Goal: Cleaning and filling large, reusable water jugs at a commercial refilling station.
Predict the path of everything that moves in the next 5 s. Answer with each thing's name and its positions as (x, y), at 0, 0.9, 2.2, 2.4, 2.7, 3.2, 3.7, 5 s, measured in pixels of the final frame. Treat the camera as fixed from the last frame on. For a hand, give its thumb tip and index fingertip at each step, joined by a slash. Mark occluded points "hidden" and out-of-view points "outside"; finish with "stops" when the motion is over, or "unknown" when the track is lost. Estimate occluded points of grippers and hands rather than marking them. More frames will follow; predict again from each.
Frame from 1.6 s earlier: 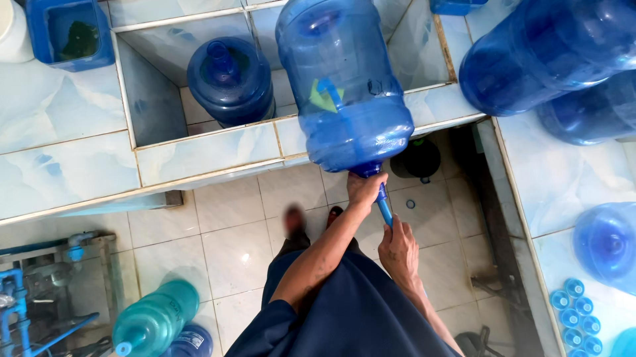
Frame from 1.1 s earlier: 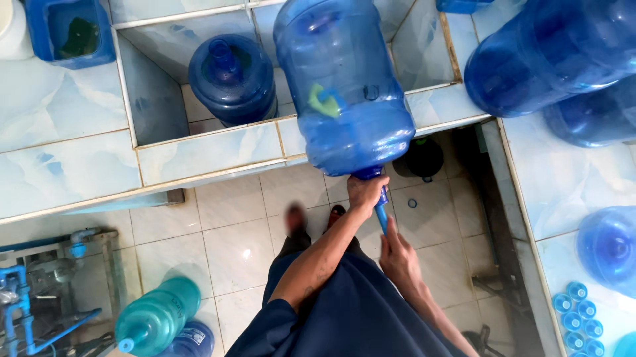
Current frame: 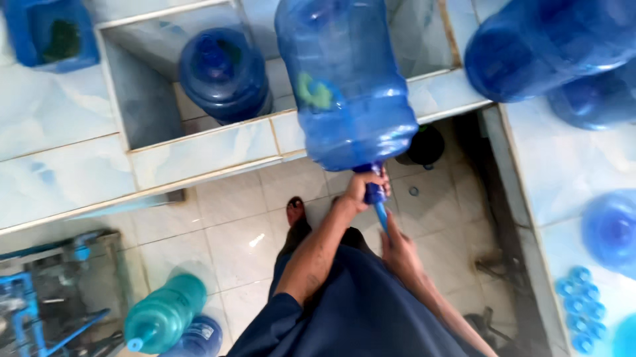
large blue water jug: (345, 81) (336, 83) (357, 80) (354, 84) (355, 87) (347, 87) (338, 95) (337, 92)
blue hooked cleaning pipe: (378, 206) (370, 191) (391, 223) (375, 192) (379, 200) (382, 203) (386, 222) (387, 219)
yellow and green sponge: (315, 93) (304, 72) (330, 119) (322, 73) (319, 85) (320, 91) (321, 118) (320, 123)
left hand: (379, 178)/(380, 169) (385, 177)/(380, 179) (397, 171)/(390, 174) (395, 173)/(390, 176) (393, 174)/(389, 177) (390, 167)/(394, 164) (392, 174)/(386, 177) (385, 176)/(381, 178)
right hand: (381, 233)/(387, 209) (376, 227)/(378, 204) (396, 256)/(400, 229) (383, 231)/(386, 206) (382, 230)/(384, 207) (390, 234)/(391, 210) (395, 254)/(394, 228) (390, 237)/(392, 229)

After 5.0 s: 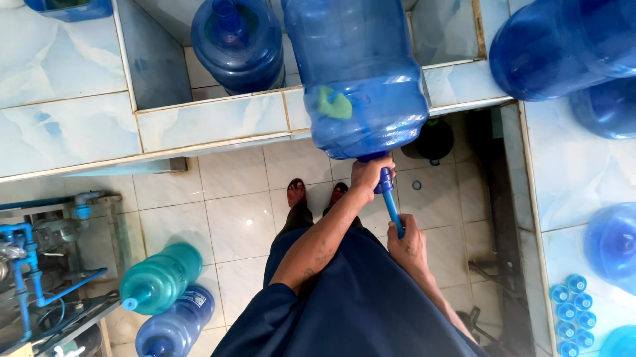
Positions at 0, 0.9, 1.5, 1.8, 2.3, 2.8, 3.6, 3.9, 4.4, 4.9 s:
large blue water jug: (356, 71) (358, 65) (347, 52) (362, 46) (357, 41) (353, 43) (364, 42) (358, 43) (356, 39) (350, 37)
blue hooked cleaning pipe: (392, 208) (401, 205) (389, 192) (386, 185) (382, 171) (377, 179) (380, 175) (379, 177) (377, 173) (388, 186)
yellow and green sponge: (334, 103) (335, 106) (316, 79) (336, 63) (349, 44) (334, 54) (358, 47) (376, 38) (351, 40) (336, 62)
left hand: (396, 164)/(391, 166) (399, 162)/(396, 165) (395, 155)/(392, 156) (401, 152)/(394, 152) (397, 148)/(393, 151) (389, 150)/(384, 149) (398, 147)/(392, 144) (398, 135)/(392, 136) (393, 141)/(385, 139) (393, 140)/(389, 142)
right hand: (392, 227)/(395, 219) (399, 212)/(405, 200) (388, 197)/(390, 212) (386, 195)/(380, 211) (378, 191)/(372, 212) (377, 192)/(374, 216) (372, 202)/(378, 221) (370, 202)/(378, 214) (370, 204)/(374, 215) (381, 216)/(386, 227)

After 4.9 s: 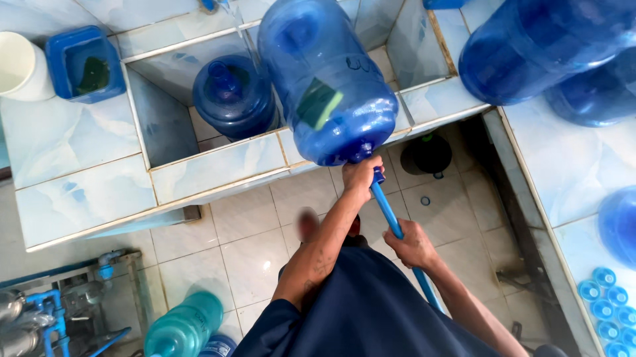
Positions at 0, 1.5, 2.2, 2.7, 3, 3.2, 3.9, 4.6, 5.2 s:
large blue water jug: (328, 81) (314, 89) (308, 92) (308, 90) (310, 88) (310, 88) (307, 89) (303, 85) (296, 87)
blue hooked cleaning pipe: (386, 206) (368, 202) (372, 204) (367, 202) (374, 203) (371, 209) (364, 201) (371, 205) (364, 205)
yellow and green sponge: (319, 104) (341, 96) (348, 104) (347, 96) (353, 93) (316, 113) (339, 92) (324, 108) (343, 101)
left hand: (383, 163)/(380, 166) (371, 153)/(367, 156) (368, 152)/(364, 153) (367, 151)/(362, 154) (368, 151)/(363, 154) (365, 152)/(362, 155) (360, 147)/(357, 150) (361, 149)/(359, 153) (355, 148)/(351, 149)
right hand: (384, 235)/(390, 246) (371, 254)/(379, 253) (376, 256)/(384, 255) (372, 254)/(383, 252) (380, 260)/(390, 256) (376, 256)/(380, 257) (372, 259)/(382, 256) (392, 268)/(401, 264) (384, 279)/(399, 267)

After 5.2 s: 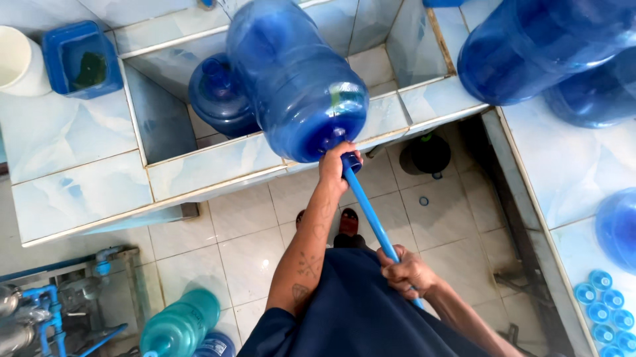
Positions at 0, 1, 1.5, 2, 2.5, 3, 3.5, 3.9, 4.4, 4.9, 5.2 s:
large blue water jug: (297, 81) (318, 82) (307, 83) (307, 76) (316, 75) (329, 79) (315, 75) (316, 84) (321, 82) (317, 85) (322, 77)
blue hooked cleaning pipe: (364, 201) (372, 205) (377, 210) (375, 202) (379, 205) (380, 201) (373, 181) (367, 184) (377, 189) stops
yellow and green sponge: (345, 96) (338, 109) (318, 114) (344, 101) (346, 93) (337, 93) (337, 99) (354, 102) (344, 113) (341, 108) (356, 101)
left hand: (356, 144)/(352, 145) (365, 144)/(362, 144) (366, 144)/(362, 149) (365, 141)/(362, 145) (362, 130)/(361, 134) (365, 129)/(362, 136) (367, 134)/(362, 139) (354, 147)/(360, 140) (373, 145)/(367, 142) (374, 143)/(365, 146) (370, 138)/(362, 139)
right hand: (382, 276)/(398, 264) (391, 268)/(397, 268) (395, 265)/(404, 265) (397, 276)/(409, 269) (386, 256)/(401, 264) (391, 224)/(389, 234) (370, 185)/(371, 192) (371, 185)/(367, 205) (377, 194)/(381, 207) (372, 192)/(381, 207) (377, 195)/(380, 213)

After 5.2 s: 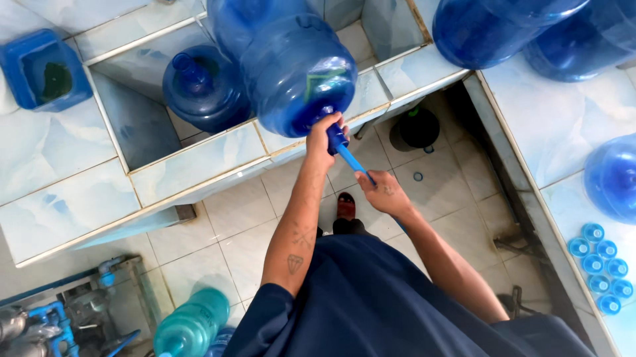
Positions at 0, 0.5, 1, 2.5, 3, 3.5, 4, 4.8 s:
large blue water jug: (284, 60) (305, 62) (314, 67) (319, 46) (319, 69) (293, 45) (298, 52) (298, 52)
blue hooked cleaning pipe: (358, 167) (370, 176) (388, 180) (365, 91) (357, 90) (357, 68) (344, 32) (295, 76)
yellow and green sponge: (326, 81) (336, 95) (339, 99) (328, 22) (320, 33) (290, 25) (259, 70) (211, 60)
left hand: (345, 118)/(339, 120) (361, 128)/(356, 130) (381, 133)/(373, 132) (321, 16)/(337, 27) (313, 40)/(330, 48) (268, 19)/(288, 24) (243, 63)/(249, 64) (214, 22)/(218, 35)
right hand: (360, 175)/(365, 192) (370, 184)/(379, 200) (387, 185)/(397, 197) (369, 107)/(369, 118) (358, 100)/(359, 111) (358, 74)/(359, 87) (344, 37)/(343, 52) (293, 75)/(297, 89)

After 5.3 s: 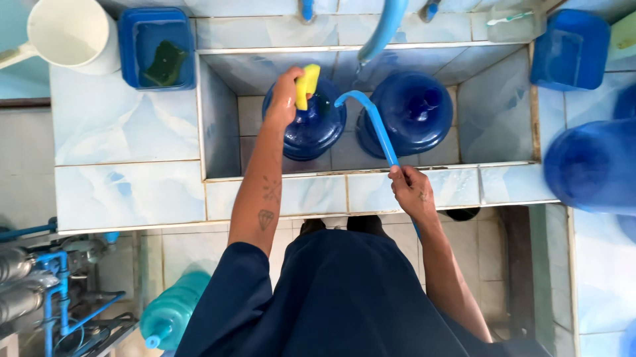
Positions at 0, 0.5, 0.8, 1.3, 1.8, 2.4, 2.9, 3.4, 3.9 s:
large blue water jug: (306, 119) (306, 119) (306, 119) (306, 119) (306, 119) (305, 116) (311, 132) (323, 142) (331, 134)
blue hooked cleaning pipe: (395, 167) (381, 171) (377, 176) (378, 177) (368, 170) (370, 178) (439, 247) (388, 244) (367, 244)
yellow and green sponge: (307, 86) (313, 101) (312, 99) (311, 97) (309, 97) (313, 106) (307, 186) (291, 164) (284, 161)
left hand: (304, 70)/(308, 78) (307, 95)/(311, 82) (309, 99)/(311, 98) (310, 98)/(312, 89) (287, 102)/(311, 120) (304, 99)/(317, 108) (336, 130)/(352, 139) (379, 205)/(381, 202) (381, 219)/(377, 217)
right hand: (393, 167)/(390, 181) (379, 173)/(374, 184) (375, 178)/(373, 189) (375, 181)/(373, 194) (362, 172)/(364, 177) (362, 179)/(367, 178) (397, 214)/(404, 221) (393, 276)/(398, 272) (382, 291)/(373, 287)

